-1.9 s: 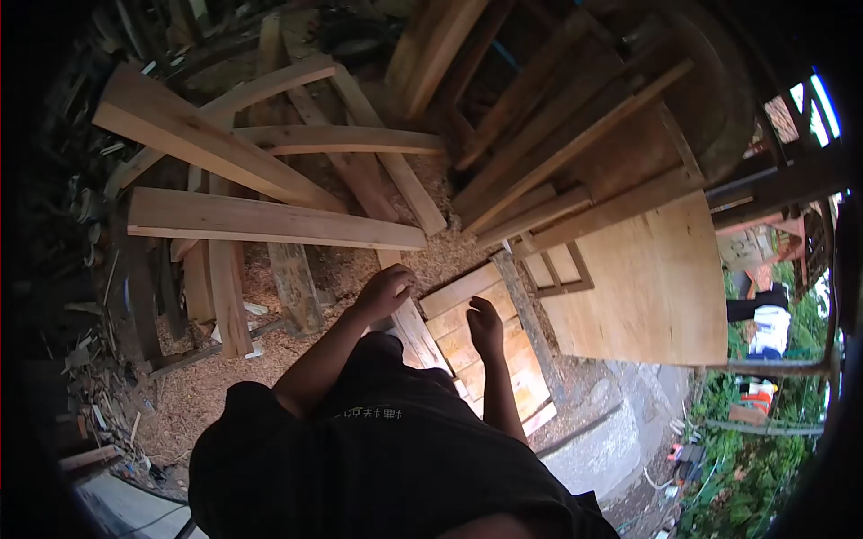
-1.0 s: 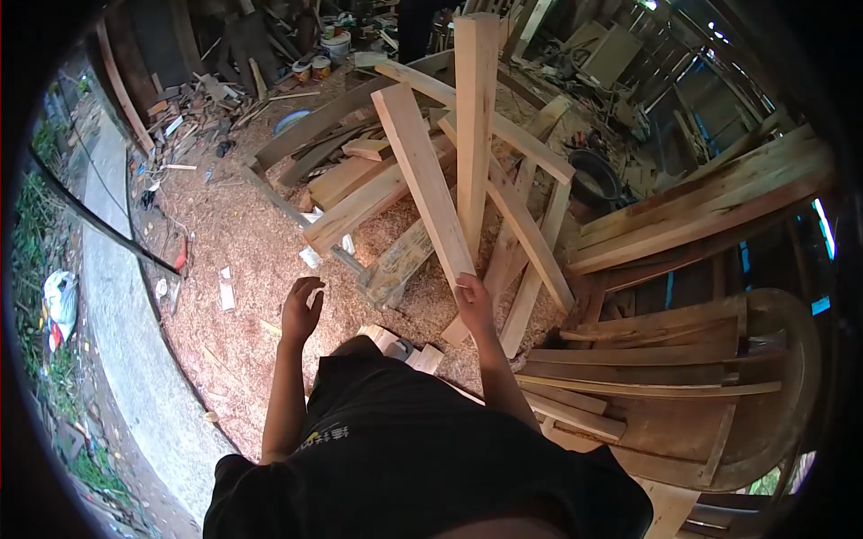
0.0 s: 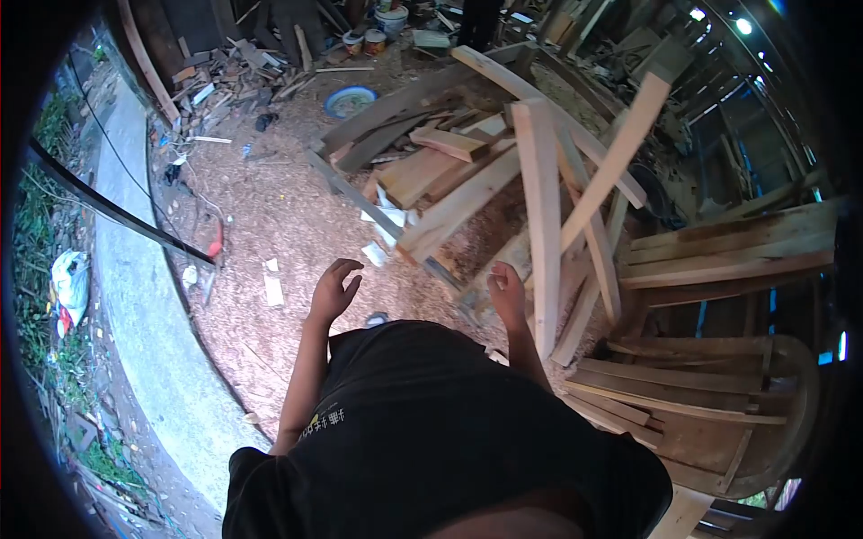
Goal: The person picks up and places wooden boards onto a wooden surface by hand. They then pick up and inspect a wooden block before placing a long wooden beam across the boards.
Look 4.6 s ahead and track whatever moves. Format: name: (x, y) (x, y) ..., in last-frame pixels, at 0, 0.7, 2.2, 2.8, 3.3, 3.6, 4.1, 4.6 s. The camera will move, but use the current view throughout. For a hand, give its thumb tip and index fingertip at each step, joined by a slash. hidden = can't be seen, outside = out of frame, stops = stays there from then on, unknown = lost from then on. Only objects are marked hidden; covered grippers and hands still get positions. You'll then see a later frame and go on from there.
short pale wooden board: (449, 143) (449, 143) (449, 142) (434, 174) (417, 189) (395, 204) (380, 226) (350, 291)
left hand: (361, 279)/(361, 268) (333, 163)/(336, 154) (408, 140)/(413, 136) (417, 153)/(438, 143) (408, 167)/(432, 159) (384, 181)/(413, 169) (360, 206)/(388, 188) (344, 274)/(376, 277)
right hand: (490, 277)/(496, 264) (431, 187)/(440, 176) (457, 148)/(468, 133) (435, 171)/(452, 158) (430, 204)/(445, 184) (418, 229)/(432, 208) (391, 239)/(401, 215) (353, 325)/(383, 314)

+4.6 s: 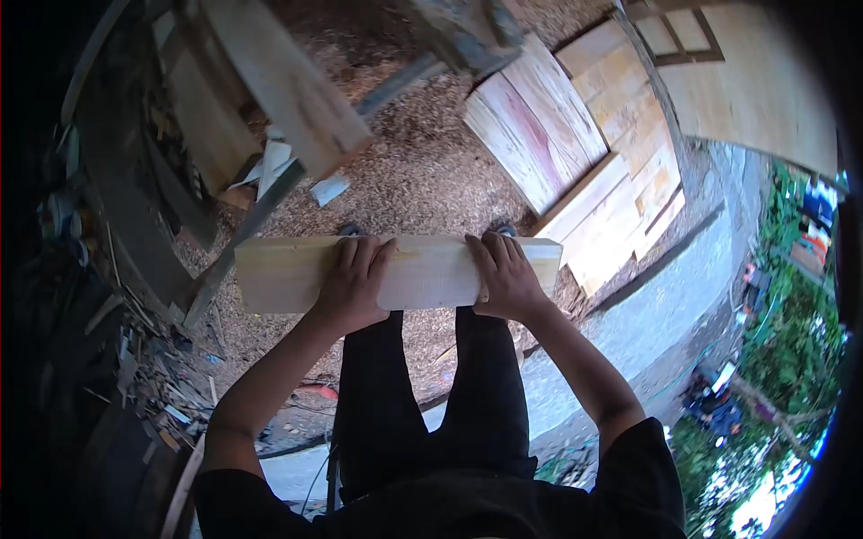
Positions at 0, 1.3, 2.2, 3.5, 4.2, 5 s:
short pale wooden board: (403, 272) (612, 194) (592, 189) (590, 191) (584, 184) (584, 184)
left hand: (381, 302)/(393, 242) (597, 179)/(609, 201) (586, 170)/(594, 193) (562, 213)/(576, 189) (547, 205)/(545, 185) (545, 429)/(539, 413)
right hand: (483, 294)/(473, 235) (575, 214)/(595, 228) (560, 197)/(577, 213) (557, 256)/(579, 242) (561, 248)/(587, 231) (633, 375)/(658, 354)

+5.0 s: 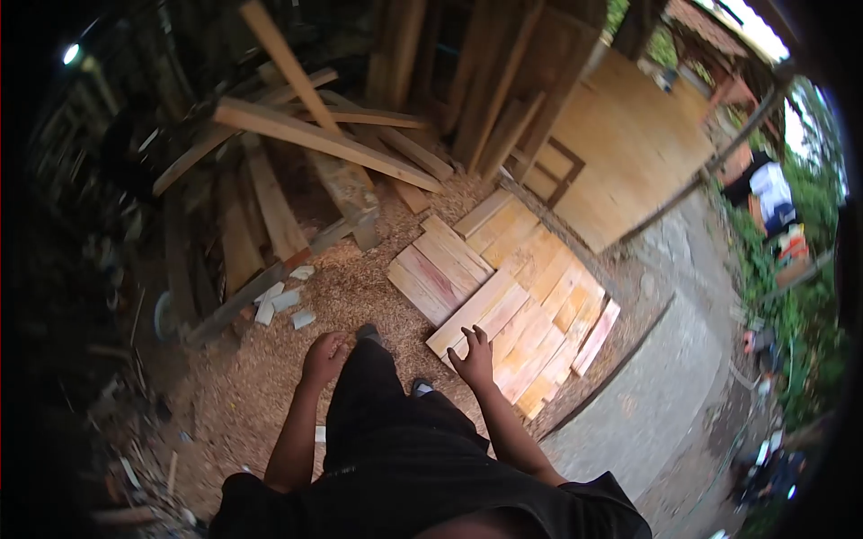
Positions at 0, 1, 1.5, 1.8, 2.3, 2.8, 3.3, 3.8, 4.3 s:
long thick wooden beam: (337, 143) (337, 143) (337, 143) (337, 143) (337, 143) (337, 143) (337, 143) (337, 143) (306, 152)
left hand: (346, 346)/(342, 334) (222, 443)/(218, 433) (232, 415)/(229, 405) (246, 365)/(243, 354) (245, 299)/(245, 290) (216, 204)/(217, 200) (204, 145)/(207, 142) (210, 117)/(209, 117) (212, 110)/(217, 111)
right hand: (449, 352)/(464, 329) (292, 393)/(292, 372) (299, 378)/(299, 354) (329, 330)/(330, 306) (333, 250)/(329, 227) (301, 175)/(303, 157) (277, 141)/(278, 127) (247, 112)/(248, 103) (247, 113)/(245, 103)

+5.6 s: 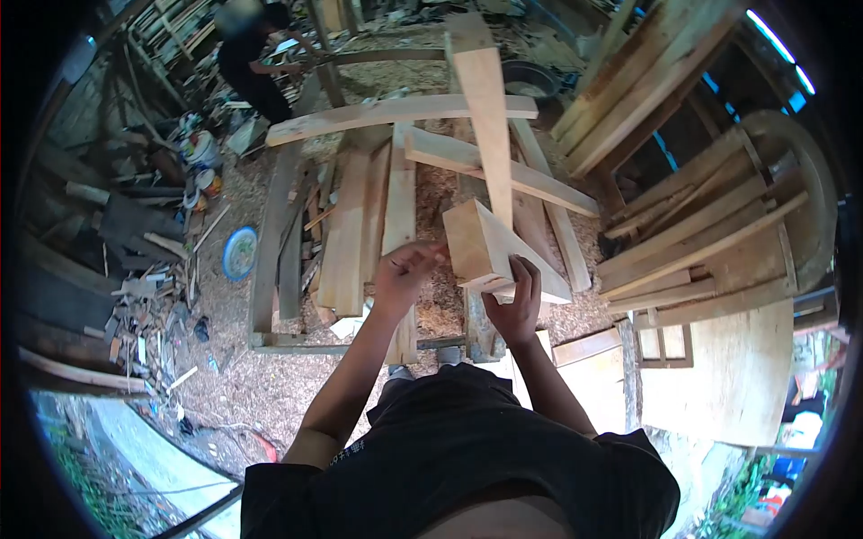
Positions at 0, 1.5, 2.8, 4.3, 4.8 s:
long thick wooden beam: (510, 253) (613, 343) (641, 369) (607, 400) (603, 388)
left hand: (438, 265)/(432, 232) (615, 448)/(638, 429) (683, 485)/(710, 472) (659, 507)/(669, 499) (669, 515)/(677, 502)
right hand: (488, 287)/(512, 258) (625, 471)/(652, 462) (687, 494)/(709, 485) (675, 516)/(697, 493) (674, 497)/(689, 471)

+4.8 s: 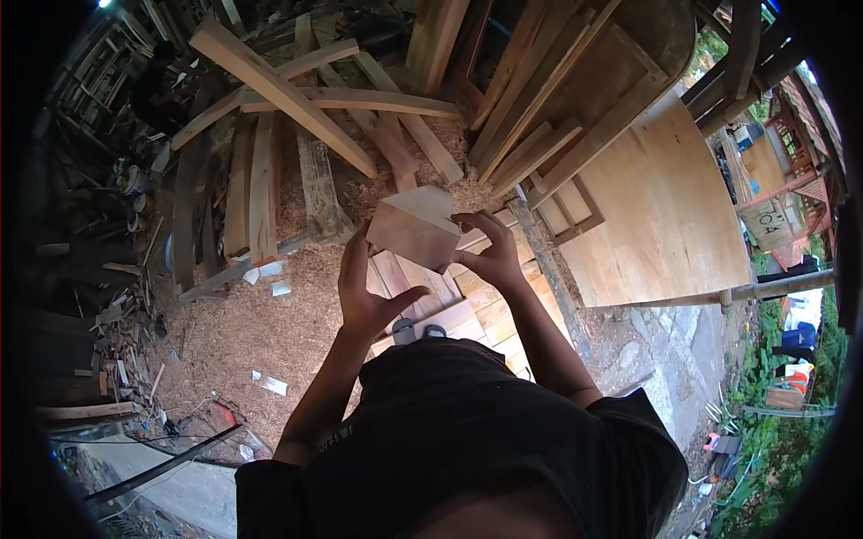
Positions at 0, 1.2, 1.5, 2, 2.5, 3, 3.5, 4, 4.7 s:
long thick wooden beam: (418, 218) (403, 116) (394, 85) (401, 53) (437, 50) (444, 74) (446, 85) (407, 97) (318, 156)
left hand: (422, 278)/(377, 226) (414, 133)/(353, 81) (381, 81)/(349, 37) (412, 16)/outside (451, 25)/outside (443, 72)/(441, 37) (444, 71)/(452, 48) (401, 78)/(410, 52) (275, 158)/(283, 131)
right hand: (444, 263)/(455, 220) (429, 153)/(406, 103) (428, 128)/(409, 81) (427, 110)/(417, 66) (431, 104)/(423, 67) (445, 112)/(437, 69) (456, 129)/(445, 89) (426, 137)/(412, 109) (363, 173)/(350, 153)

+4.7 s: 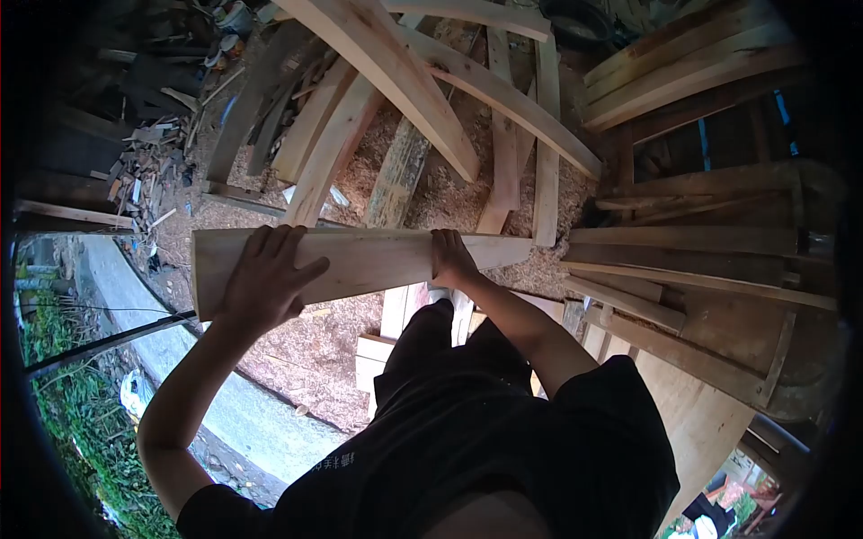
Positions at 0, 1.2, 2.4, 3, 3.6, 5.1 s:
long thick wooden beam: (378, 260) (364, 226) (421, 235) (415, 243) (455, 314) (543, 417)
left hand: (297, 303)/(321, 264) (315, 234)/(335, 191) (387, 241)/(412, 210) (380, 252)/(400, 217) (419, 315)/(447, 286) (542, 406)/(559, 409)
right hand: (434, 270)/(435, 234) (402, 252)/(407, 214) (445, 260)/(450, 226) (441, 266)/(448, 234) (470, 339)/(488, 313) (532, 437)/(543, 434)

